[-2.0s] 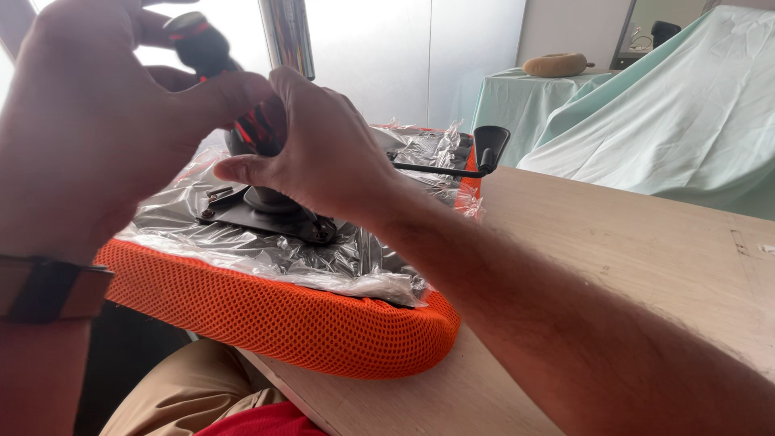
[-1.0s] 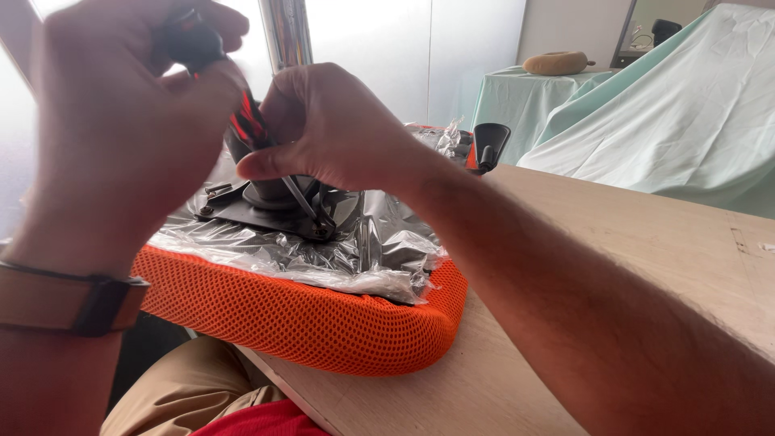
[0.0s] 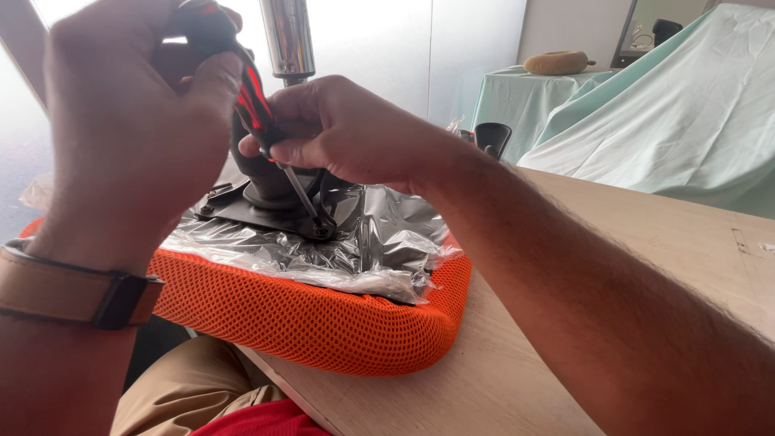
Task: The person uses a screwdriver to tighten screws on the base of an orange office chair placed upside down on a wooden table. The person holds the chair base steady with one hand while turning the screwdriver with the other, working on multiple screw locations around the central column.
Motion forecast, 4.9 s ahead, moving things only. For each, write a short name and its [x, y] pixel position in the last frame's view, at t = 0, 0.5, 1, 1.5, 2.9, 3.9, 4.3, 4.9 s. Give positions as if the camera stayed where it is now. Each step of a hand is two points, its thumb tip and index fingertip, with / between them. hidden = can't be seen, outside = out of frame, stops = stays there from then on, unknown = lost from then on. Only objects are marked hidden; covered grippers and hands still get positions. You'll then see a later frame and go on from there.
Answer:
red and black screwdriver: [257, 117] [256, 118] [251, 120] [259, 120] [249, 123] stops
left hand: [237, 60]/[232, 38] [237, 56]/[231, 36] [239, 64]/[217, 43] [255, 70]/[227, 40] [237, 69]/[209, 57] [231, 66]/[214, 55] [238, 62]/[206, 68] [229, 69]/[226, 58]
right hand: [260, 160]/[240, 130] [253, 162]/[242, 133] [244, 161]/[248, 115] [249, 168]/[266, 122] [234, 179]/[266, 140] [246, 166]/[242, 146] [241, 164]/[227, 136] [238, 171]/[242, 152]

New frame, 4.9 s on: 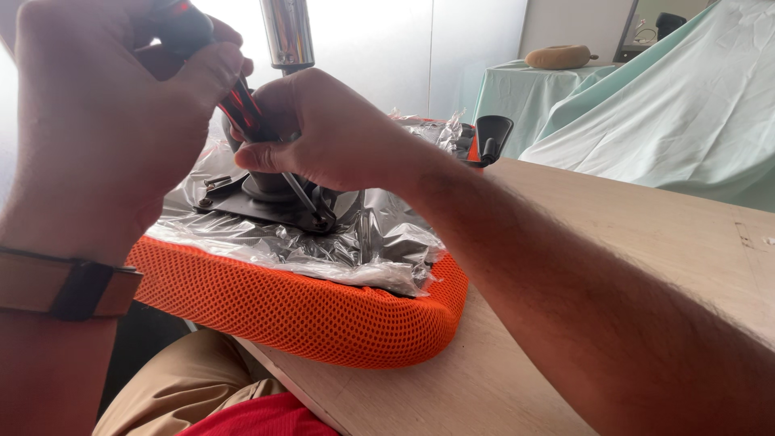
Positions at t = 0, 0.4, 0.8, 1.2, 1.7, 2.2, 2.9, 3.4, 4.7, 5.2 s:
red and black screwdriver: [243, 114] [249, 114] [228, 116] [242, 113] [263, 107] [234, 113] [247, 105] [242, 109] [246, 109] [250, 108]
left hand: [228, 58]/[225, 47] [246, 48]/[226, 49] [222, 50]/[196, 44] [233, 38]/[199, 19] [251, 51]/[258, 31] [211, 47]/[158, 14] [221, 60]/[207, 45] [209, 48]/[201, 29] [238, 60]/[208, 33] [243, 63]/[219, 40]
right hand: [238, 164]/[242, 145] [254, 157]/[239, 134] [231, 160]/[242, 127] [242, 152]/[241, 131] [255, 166]/[269, 140] [235, 157]/[241, 137] [243, 152]/[231, 128] [246, 157]/[253, 134] [242, 150]/[232, 128] [260, 144]/[236, 117]

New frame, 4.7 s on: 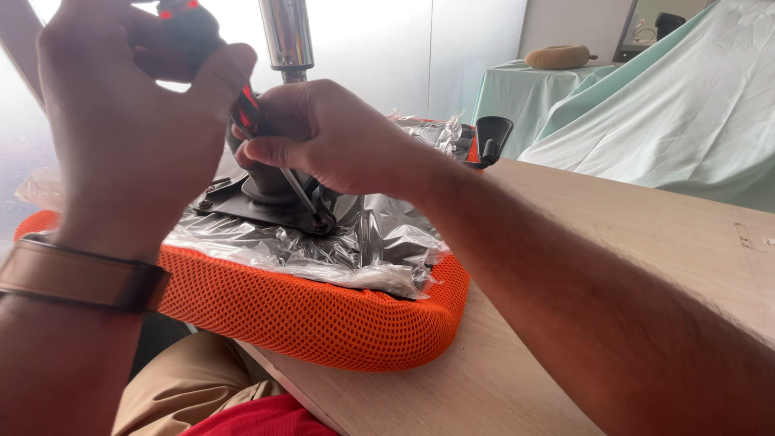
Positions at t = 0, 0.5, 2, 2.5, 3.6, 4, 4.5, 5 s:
red and black screwdriver: [246, 111] [250, 110] [259, 106] [268, 102] [257, 106] [263, 104] [258, 106] [255, 102]
left hand: [238, 63]/[208, 36] [243, 66]/[219, 44] [254, 63]/[229, 56] [254, 56]/[252, 42] [253, 53]/[229, 28] [250, 52]/[233, 27] [249, 54]/[230, 26] [242, 55]/[222, 38]
right hand: [242, 151]/[232, 130] [260, 145]/[236, 119] [259, 153]/[251, 124] [263, 142]/[239, 116] [253, 163]/[266, 138] [255, 150]/[247, 119] [259, 151]/[242, 120] [249, 144]/[234, 115]

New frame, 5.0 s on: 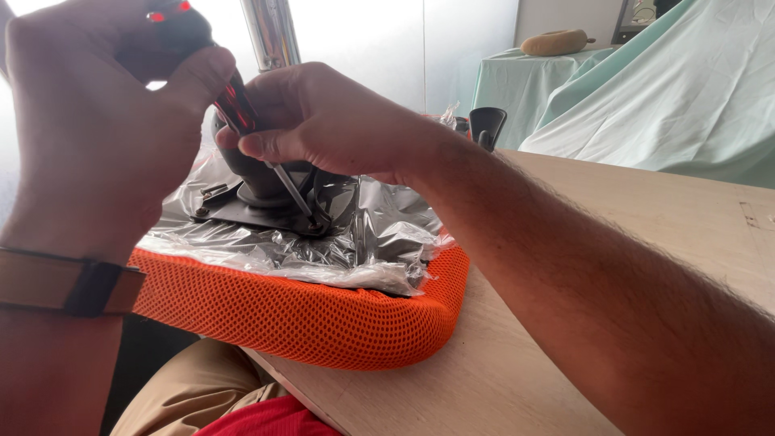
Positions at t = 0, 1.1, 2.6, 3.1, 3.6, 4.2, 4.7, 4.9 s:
red and black screwdriver: [237, 109] [241, 113] [253, 116] [250, 115] [237, 116] [244, 111] stops
left hand: [220, 63]/[199, 46] [231, 69]/[201, 55] [225, 64]/[218, 41] [241, 64]/[222, 52] [216, 77]/[192, 62] [226, 76]/[217, 57] [234, 69]/[211, 60] [223, 60]/[215, 32]
right hand: [234, 151]/[219, 123] [234, 160]/[214, 130] [236, 172]/[250, 131] [236, 166]/[257, 136] [245, 161]/[222, 125] [231, 165]/[244, 136] [235, 163]/[224, 136] [239, 167]/[272, 136]

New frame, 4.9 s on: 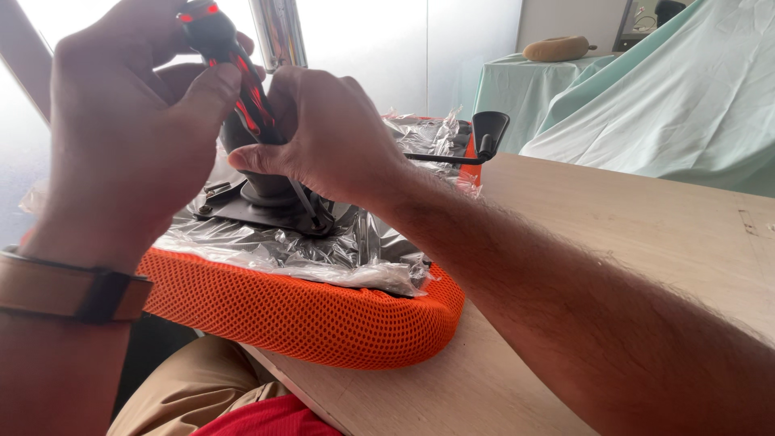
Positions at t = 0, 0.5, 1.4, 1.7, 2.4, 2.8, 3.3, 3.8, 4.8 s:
red and black screwdriver: [256, 113] [256, 116] [260, 118] [253, 115] [247, 117] [250, 116] [246, 118] [242, 122] [266, 134]
left hand: [237, 59]/[230, 32] [242, 72]/[233, 49] [265, 75]/[228, 31] [236, 75]/[222, 43] [234, 72]/[207, 27] [243, 71]/[217, 21] [222, 71]/[196, 13] [246, 68]/[204, 14] [247, 93]/[233, 52]
right hand: [247, 165]/[280, 136] [245, 165]/[255, 142] [239, 179]/[258, 151] [248, 164]/[249, 137] [247, 161]/[247, 142] [246, 156]/[238, 137] [241, 161]/[242, 142] [239, 169]/[245, 142] [332, 134]/[331, 114]

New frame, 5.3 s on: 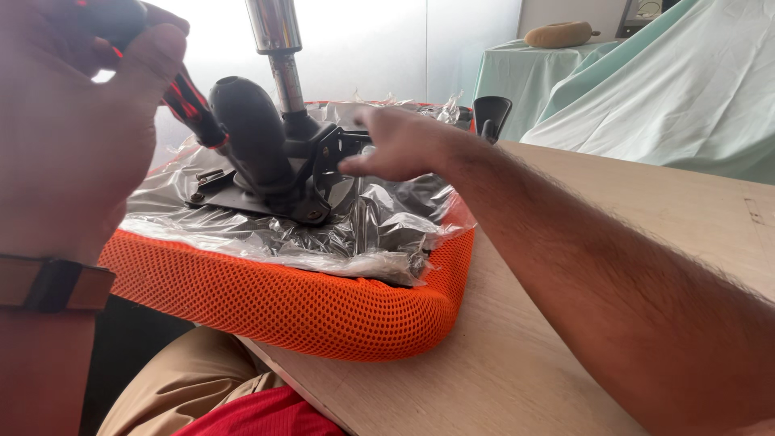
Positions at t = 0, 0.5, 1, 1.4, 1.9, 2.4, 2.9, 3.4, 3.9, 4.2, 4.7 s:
red and black screwdriver: [190, 105] [110, 93] [129, 114] [172, 129] [147, 111] [134, 102] [127, 114] [100, 113] [134, 105] [165, 123] [179, 141]
orange office chair seat with metal column: [275, 214] [275, 214] [274, 217] [272, 206] [285, 198] [319, 182] [316, 180] [325, 194] [345, 189] stops
left hand: [172, 45]/[168, 42] [57, 17]/[81, 53] [143, 18]/[130, 23] [226, 37]/[208, 14] [172, 11]/[156, 28] [70, 21]/[76, 12] [103, 54]/[68, 27] [49, 28]/[52, 29] [98, 44]/[68, 25] [144, 84]/[91, 52] [109, 109]/[119, 113]
right hand: [335, 170]/[356, 114] [329, 136]/[344, 97] [214, 243]/[265, 255] [159, 365]/[217, 283] [293, 298]/[238, 252] [308, 147]/[326, 96] [267, 82]/[303, 79] [289, 99]/[305, 85] [336, 104]/[337, 93] [318, 88]/[341, 38] [233, 173]/[249, 157]

